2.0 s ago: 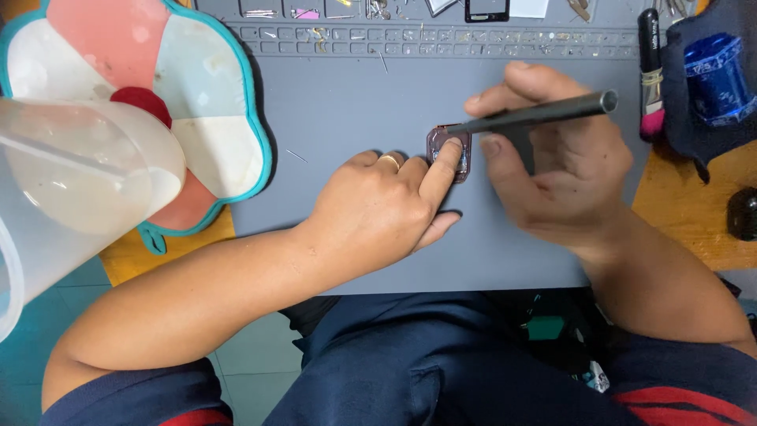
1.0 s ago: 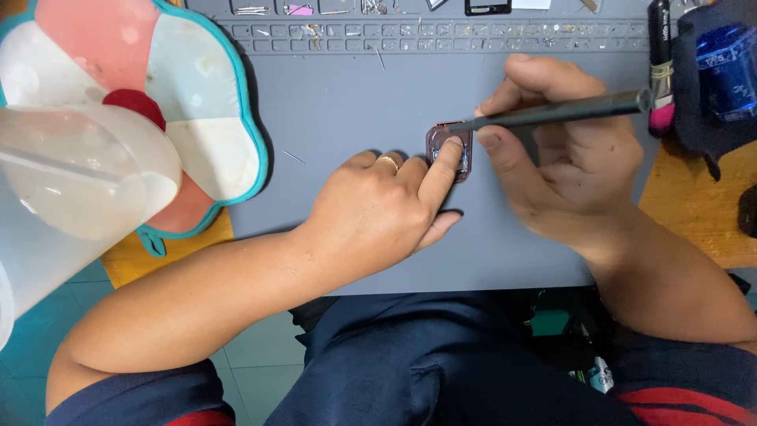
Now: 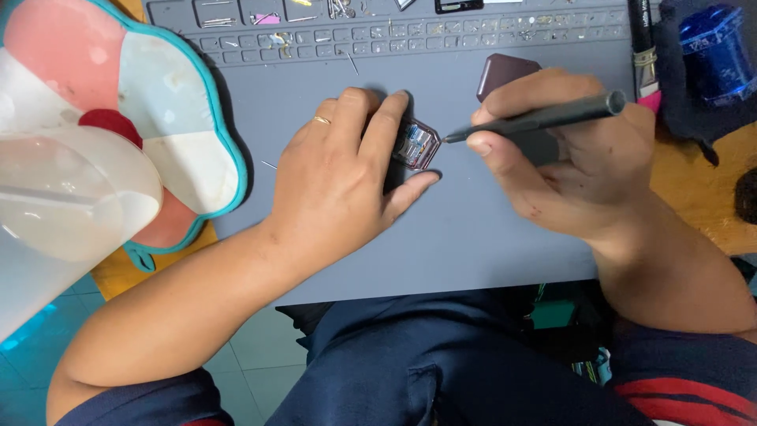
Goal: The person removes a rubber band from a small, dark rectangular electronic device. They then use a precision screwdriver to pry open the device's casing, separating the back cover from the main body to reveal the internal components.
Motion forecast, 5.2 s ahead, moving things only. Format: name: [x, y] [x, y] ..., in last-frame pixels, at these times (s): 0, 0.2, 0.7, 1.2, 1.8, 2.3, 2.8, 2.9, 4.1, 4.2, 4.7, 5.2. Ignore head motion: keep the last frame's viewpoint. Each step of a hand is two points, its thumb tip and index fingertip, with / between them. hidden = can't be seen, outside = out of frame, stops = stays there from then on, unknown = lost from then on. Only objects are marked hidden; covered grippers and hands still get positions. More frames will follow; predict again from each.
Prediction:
black precision screwdriver: [532, 121] [529, 126] [512, 141] [489, 143] [507, 139] [502, 147] [499, 137] [505, 137] [494, 150] [492, 136] [506, 133] [522, 141]
left hand: [434, 179]/[400, 94] [426, 175]/[398, 100] [424, 180]/[394, 110] [423, 187]/[394, 114] [419, 188]/[399, 113] [418, 183]/[412, 116] [428, 178]/[410, 130] [429, 176]/[415, 125] [429, 174]/[416, 127] [429, 180]/[415, 126] [406, 177]/[414, 125] [411, 176]/[417, 121]
right hand: [479, 133]/[493, 122] [472, 139]/[488, 119] [459, 149]/[485, 125] [464, 155]/[463, 112] [473, 143]/[481, 97] [467, 149]/[469, 116] [482, 146]/[497, 97] [468, 157]/[488, 102] [458, 154]/[474, 115] [473, 145]/[487, 98] [467, 156]/[485, 98] [466, 141]/[488, 87]

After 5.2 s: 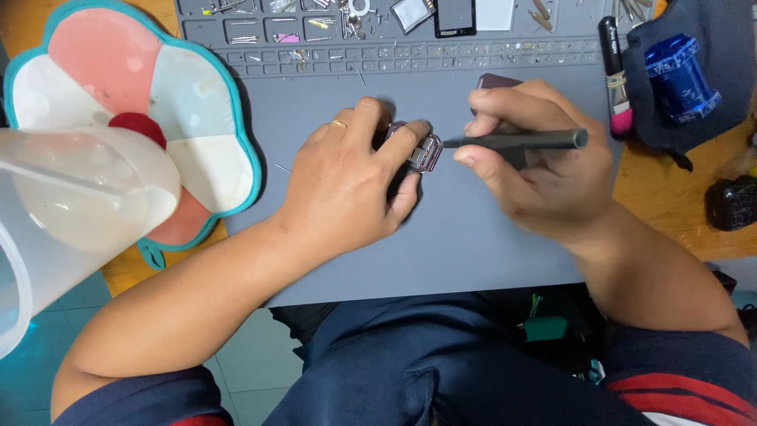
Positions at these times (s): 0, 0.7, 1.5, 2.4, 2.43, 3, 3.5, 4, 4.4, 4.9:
black precision screwdriver: [512, 141] [504, 121] [542, 118] [506, 131] [506, 133] [489, 150] [495, 134] [501, 130] [498, 134] [492, 147]
small dark device body with exposed electronics: [419, 148] [418, 147] [418, 140] [409, 131] [409, 131] [408, 131] [410, 131] stops
left hand: [414, 177]/[420, 127] [414, 175]/[419, 127] [417, 166]/[408, 119] [414, 160]/[392, 112] [414, 160]/[392, 112] [414, 158]/[390, 116] [415, 159]/[392, 117] [411, 160]/[395, 111] [413, 160]/[397, 111] [413, 159]/[403, 108]
right hand: [464, 142]/[483, 95] [481, 136]/[491, 88] [487, 135]/[516, 87] [460, 142]/[488, 117] [459, 144]/[491, 118] [443, 157]/[455, 132] [472, 147]/[493, 96] [479, 149]/[491, 95] [471, 156]/[485, 108] [467, 154]/[493, 95]

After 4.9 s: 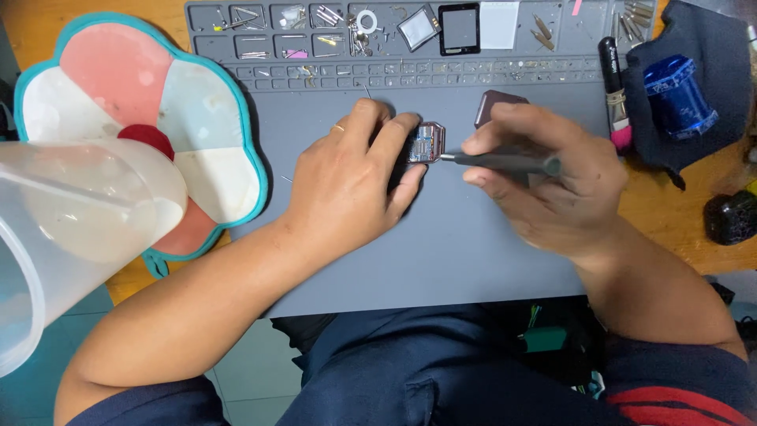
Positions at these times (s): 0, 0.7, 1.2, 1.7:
black precision screwdriver: [499, 162] [508, 155] [509, 147] [504, 145]
right hand: [474, 168]/[501, 112] [478, 163]/[501, 106] [475, 170]/[491, 111] [485, 155]/[490, 127]

